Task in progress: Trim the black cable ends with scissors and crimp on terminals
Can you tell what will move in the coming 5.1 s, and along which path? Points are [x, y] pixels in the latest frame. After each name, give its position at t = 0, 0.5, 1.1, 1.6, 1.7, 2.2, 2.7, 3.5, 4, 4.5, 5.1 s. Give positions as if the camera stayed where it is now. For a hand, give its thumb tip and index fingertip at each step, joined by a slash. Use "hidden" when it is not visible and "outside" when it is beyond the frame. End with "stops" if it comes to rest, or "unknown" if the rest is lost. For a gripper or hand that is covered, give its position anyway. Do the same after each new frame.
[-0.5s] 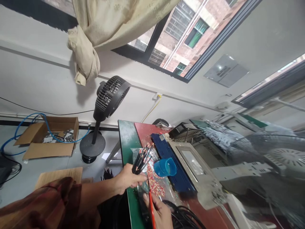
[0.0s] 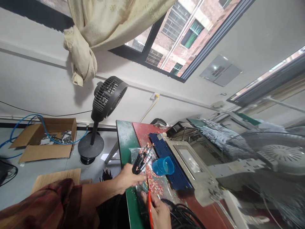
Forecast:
red-handled scissors: [156, 202] [163, 203] [157, 207] [156, 207] [156, 209] [156, 208] [156, 205] stops
bundle of black cables: [139, 163] [140, 172] [142, 177] [141, 178] [141, 179] [140, 177] stops
left hand: [148, 178]/[142, 178] [149, 192]/[146, 188] [151, 196]/[146, 201] [149, 198]/[143, 199] [149, 199]/[144, 201] [149, 197]/[146, 200] [148, 192]/[145, 195] [148, 190]/[146, 195] [149, 196]/[147, 200] stops

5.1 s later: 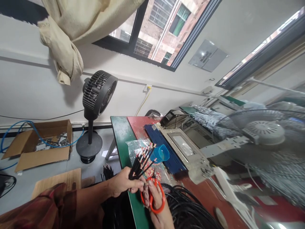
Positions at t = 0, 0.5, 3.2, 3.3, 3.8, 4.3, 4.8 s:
red-handled scissors: [154, 191] [155, 189] hidden [209, 151] [208, 153] stops
bundle of black cables: [136, 168] [135, 166] [126, 158] stops
left hand: [145, 184]/[145, 187] [145, 179]/[144, 181] [130, 164]/[124, 176] stops

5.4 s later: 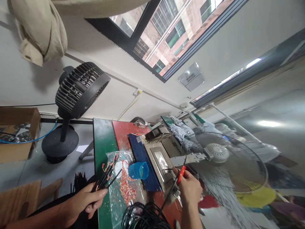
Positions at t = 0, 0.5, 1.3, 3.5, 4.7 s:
red-handled scissors: [182, 172] [181, 173] [181, 174] outside [135, 220]
bundle of black cables: [102, 180] [103, 179] [102, 180] [105, 206] [116, 195]
single black cable: [172, 189] [171, 190] [171, 190] [130, 215] hidden
left hand: [108, 188]/[98, 202] [109, 189]/[99, 201] [107, 189]/[97, 201] [112, 227]/[111, 223] [128, 216]/[115, 218]
right hand: [175, 168]/[176, 173] [174, 167]/[176, 172] [175, 168]/[176, 173] outside/[141, 224] [131, 212]/[124, 212]

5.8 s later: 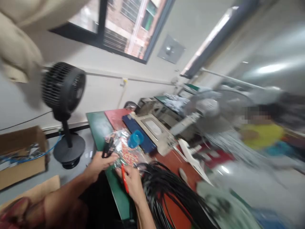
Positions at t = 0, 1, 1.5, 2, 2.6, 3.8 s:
red-handled scissors: [124, 176] [133, 174] [132, 179] [129, 178] stops
bundle of black cables: [108, 149] [114, 158] [115, 162] [114, 159] stops
left hand: [120, 158]/[117, 159] [122, 171]/[119, 174] [123, 173]/[120, 179] [122, 171]/[122, 174] [121, 173]/[118, 178] [120, 171]/[118, 177]
right hand: [116, 172]/[125, 181] [128, 167]/[123, 178] [127, 168]/[125, 185] [126, 169]/[123, 174] [124, 170]/[121, 181] [125, 170]/[123, 177]

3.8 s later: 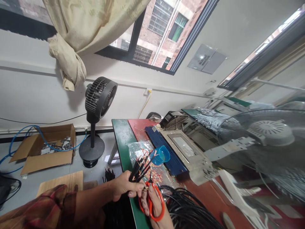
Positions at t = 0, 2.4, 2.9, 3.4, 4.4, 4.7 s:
red-handled scissors: [152, 198] hidden [194, 174] [183, 164] [184, 159] [213, 153]
bundle of black cables: [137, 171] [119, 170] [119, 159] [121, 155] [123, 160] [124, 161]
single black cable: hidden hidden [174, 191] [166, 182] [175, 175] [198, 173]
left hand: [145, 187]/[141, 193] [129, 172]/[131, 180] [131, 160]/[132, 165] [126, 152]/[129, 158] [129, 165]/[128, 167] [130, 164]/[128, 169]

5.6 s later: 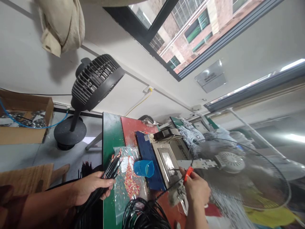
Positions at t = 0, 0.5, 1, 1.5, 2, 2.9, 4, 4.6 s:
red-handled scissors: [189, 172] [189, 172] [188, 172] [189, 173] [194, 181] [158, 184] [131, 211] hidden
bundle of black cables: [108, 173] [108, 173] [108, 173] [108, 174] [107, 175] [101, 178] [113, 191] [118, 180]
single black cable: [173, 186] [172, 185] [172, 185] [173, 185] [175, 191] [138, 183] hidden hidden
left hand: [114, 182]/[110, 186] [114, 183]/[111, 185] [115, 183]/[112, 185] [114, 185]/[111, 186] [113, 185]/[110, 186] [109, 190]/[107, 190] [125, 207]/[119, 208] [129, 193]/[122, 197]
right hand: [182, 168]/[186, 172] [181, 167]/[186, 172] [181, 168]/[186, 172] [183, 169]/[187, 173] [184, 172]/[186, 175] [155, 177]/[154, 179] [120, 212]/[123, 198] unknown

